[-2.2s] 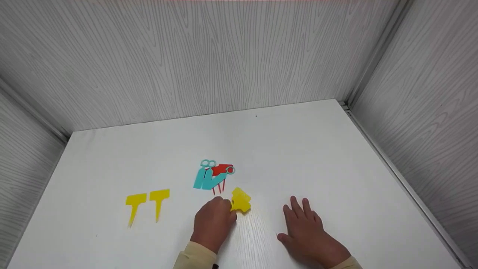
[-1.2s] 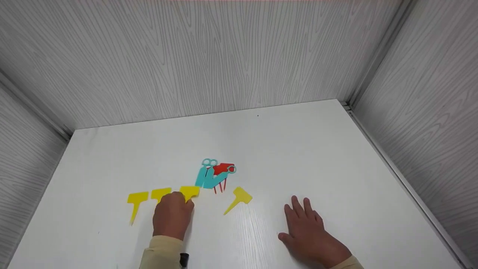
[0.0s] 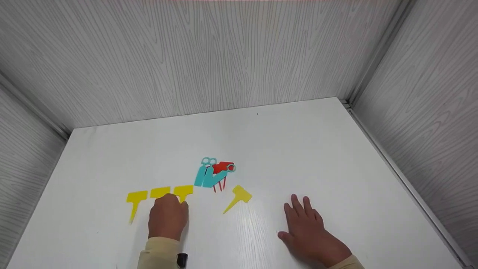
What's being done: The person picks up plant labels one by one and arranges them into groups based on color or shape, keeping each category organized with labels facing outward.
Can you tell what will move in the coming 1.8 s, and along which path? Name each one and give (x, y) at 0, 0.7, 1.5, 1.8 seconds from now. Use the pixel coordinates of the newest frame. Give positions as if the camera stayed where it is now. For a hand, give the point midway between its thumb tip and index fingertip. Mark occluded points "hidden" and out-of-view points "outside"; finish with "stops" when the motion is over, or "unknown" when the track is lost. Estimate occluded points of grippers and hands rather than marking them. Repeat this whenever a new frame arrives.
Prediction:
left hand: (178, 201) (177, 201) (199, 198) (216, 204)

